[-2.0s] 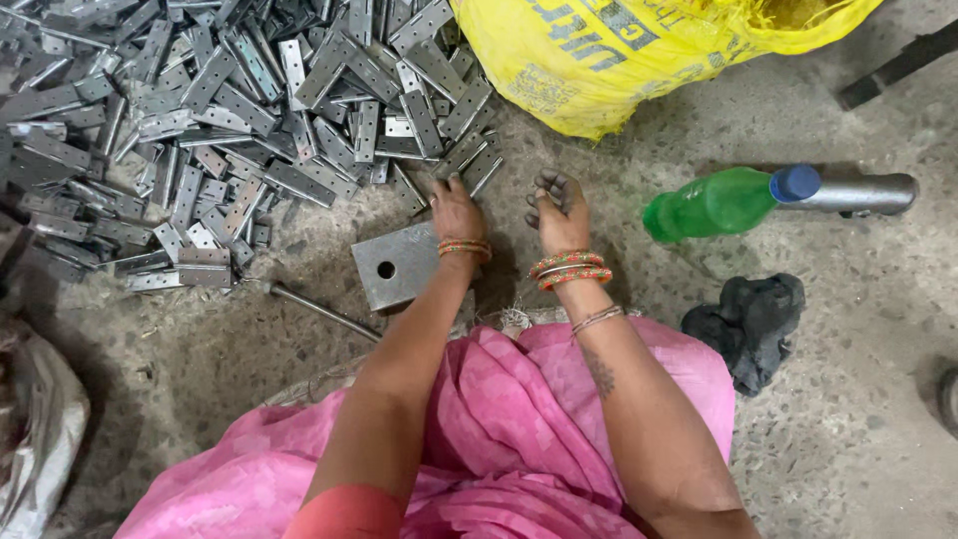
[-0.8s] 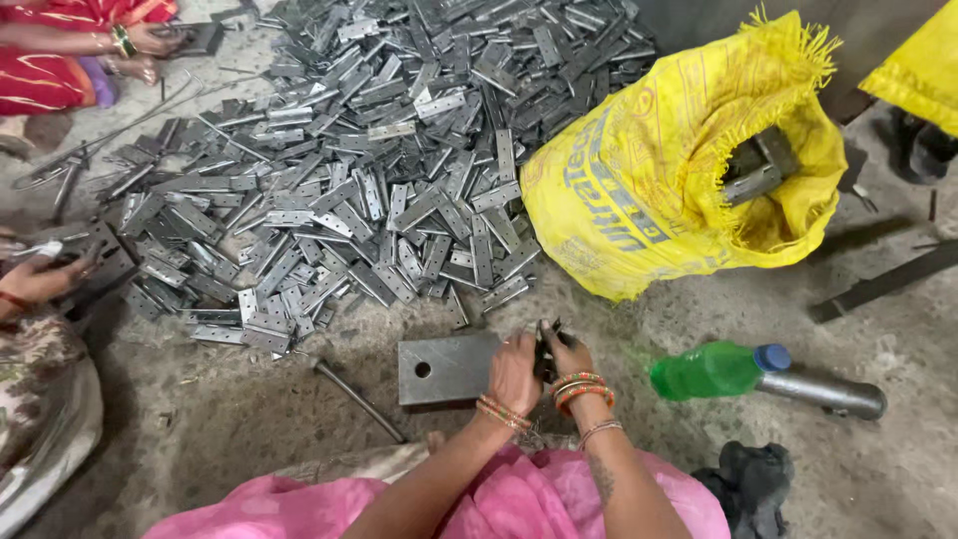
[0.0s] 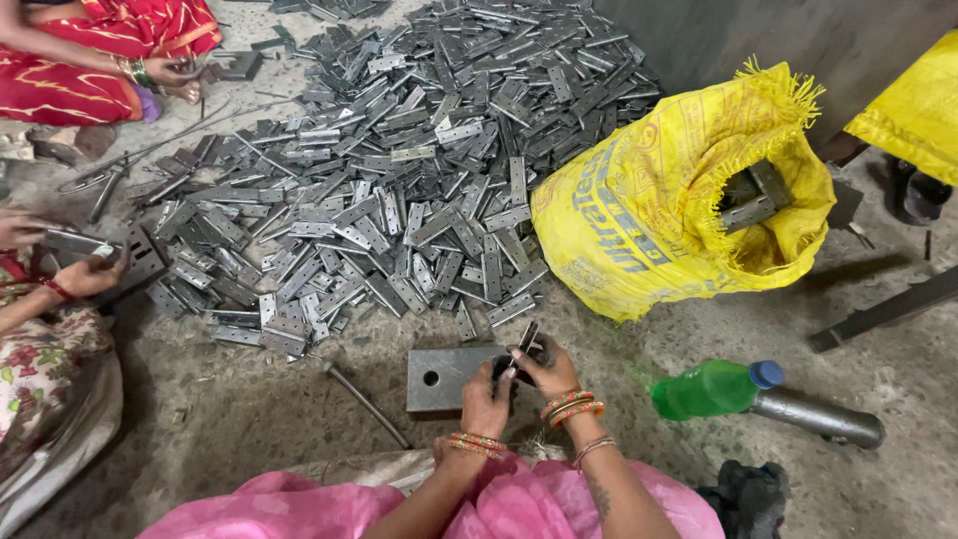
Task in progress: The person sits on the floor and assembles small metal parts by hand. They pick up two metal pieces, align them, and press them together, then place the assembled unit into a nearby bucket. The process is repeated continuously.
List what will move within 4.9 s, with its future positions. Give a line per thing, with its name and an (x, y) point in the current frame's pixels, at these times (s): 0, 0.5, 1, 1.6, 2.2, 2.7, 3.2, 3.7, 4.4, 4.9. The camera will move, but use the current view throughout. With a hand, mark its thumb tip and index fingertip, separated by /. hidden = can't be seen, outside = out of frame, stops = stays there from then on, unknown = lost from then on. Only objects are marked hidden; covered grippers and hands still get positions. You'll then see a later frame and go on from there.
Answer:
steel butt hinge: (519, 353) (515, 356) (536, 363) (529, 370) (510, 375) (502, 376) (498, 379) (496, 382) (490, 389) (493, 380)
long steel bolt: (367, 404) (367, 404) (367, 404) (367, 404) (351, 410) (492, 286) (479, 331) (527, 358) (496, 364) (481, 347)
left hand: (507, 370)/(501, 364) (503, 373)/(502, 372) (510, 357)/(498, 365) (384, 414)/(368, 412) (363, 414)/(359, 416) (464, 331)/(464, 316) (456, 345)/(452, 339) (495, 362)/(498, 351) (475, 372)/(477, 363) (457, 376)/(451, 374)
right hand: (516, 354)/(525, 340) (512, 361)/(515, 344) (525, 344)/(528, 348) (510, 365)/(531, 359) (494, 386)/(519, 360) (491, 385)/(526, 399) (487, 385)/(519, 398) (488, 384)/(516, 394) (486, 386)/(509, 388) (475, 397)/(517, 375)

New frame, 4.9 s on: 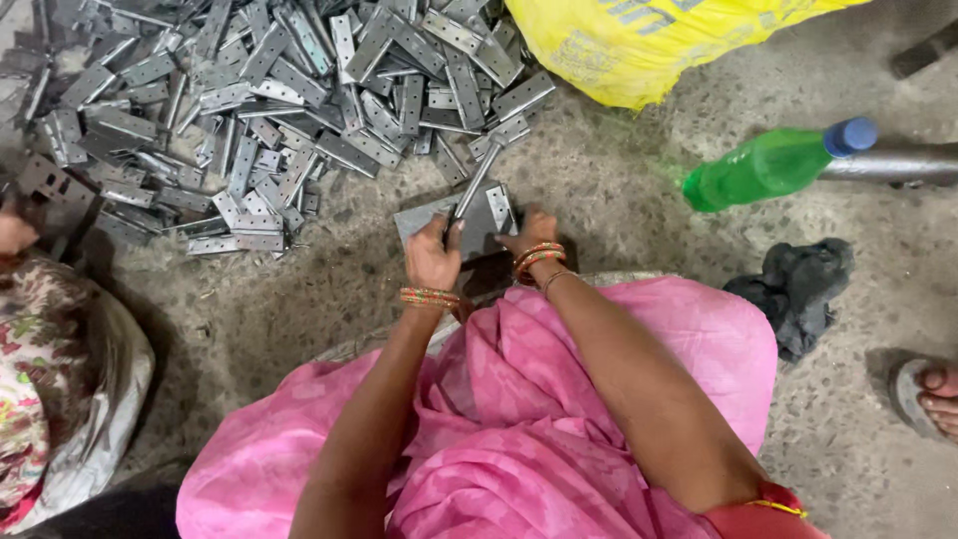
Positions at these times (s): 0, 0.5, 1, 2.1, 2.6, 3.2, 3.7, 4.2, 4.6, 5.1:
steel butt hinge: (501, 211) (482, 213) (490, 209) (503, 209) (497, 208) (508, 221) (493, 208) (489, 211) (530, 187) (560, 195)
long steel bolt: (472, 186) (388, 106) (455, 212) (450, 233) (414, 243) (412, 260) (403, 234) (431, 235) (351, 266) (366, 256)
left hand: (458, 222)/(451, 221) (400, 194)/(396, 179) (446, 233)/(436, 237) (433, 271)/(420, 265) (424, 266)/(418, 258) (410, 278)/(403, 280) (406, 272)/(399, 268) (427, 264)/(422, 263) (371, 280)/(367, 282) (398, 281)/(380, 284)
right hand: (487, 235)/(527, 198) (489, 224)/(496, 198) (497, 215)/(508, 193) (514, 211)/(530, 191) (510, 214)/(527, 199) (505, 225)/(523, 223) (484, 199)/(495, 184) (476, 206)/(483, 189) (520, 170)/(536, 163) (542, 177)/(555, 168)

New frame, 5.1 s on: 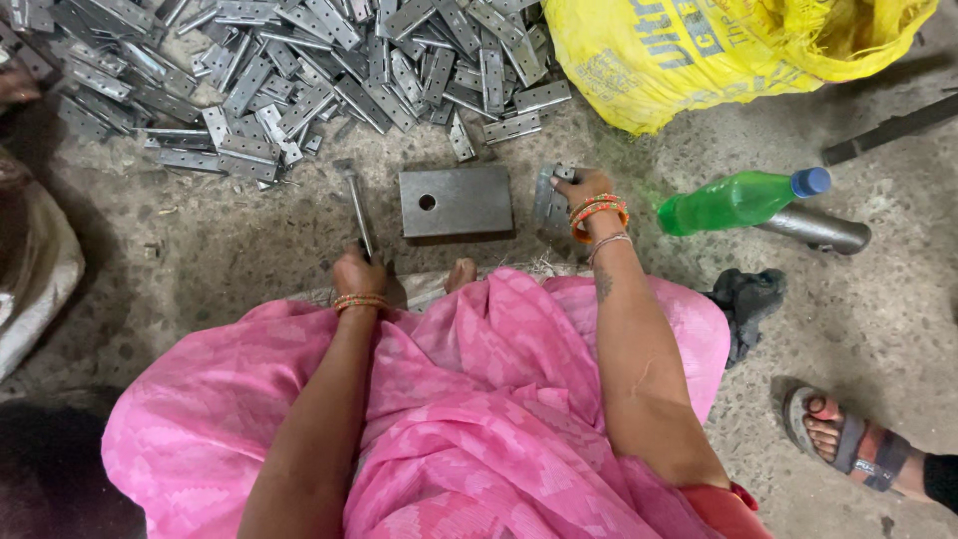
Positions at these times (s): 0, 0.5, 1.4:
long steel bolt: (359, 210) (386, 215) (383, 205)
left hand: (382, 243)/(363, 242) (399, 258)/(381, 248) (428, 257)/(421, 242)
right hand: (545, 174)/(555, 171) (563, 163)/(568, 148) (542, 128)/(560, 113)

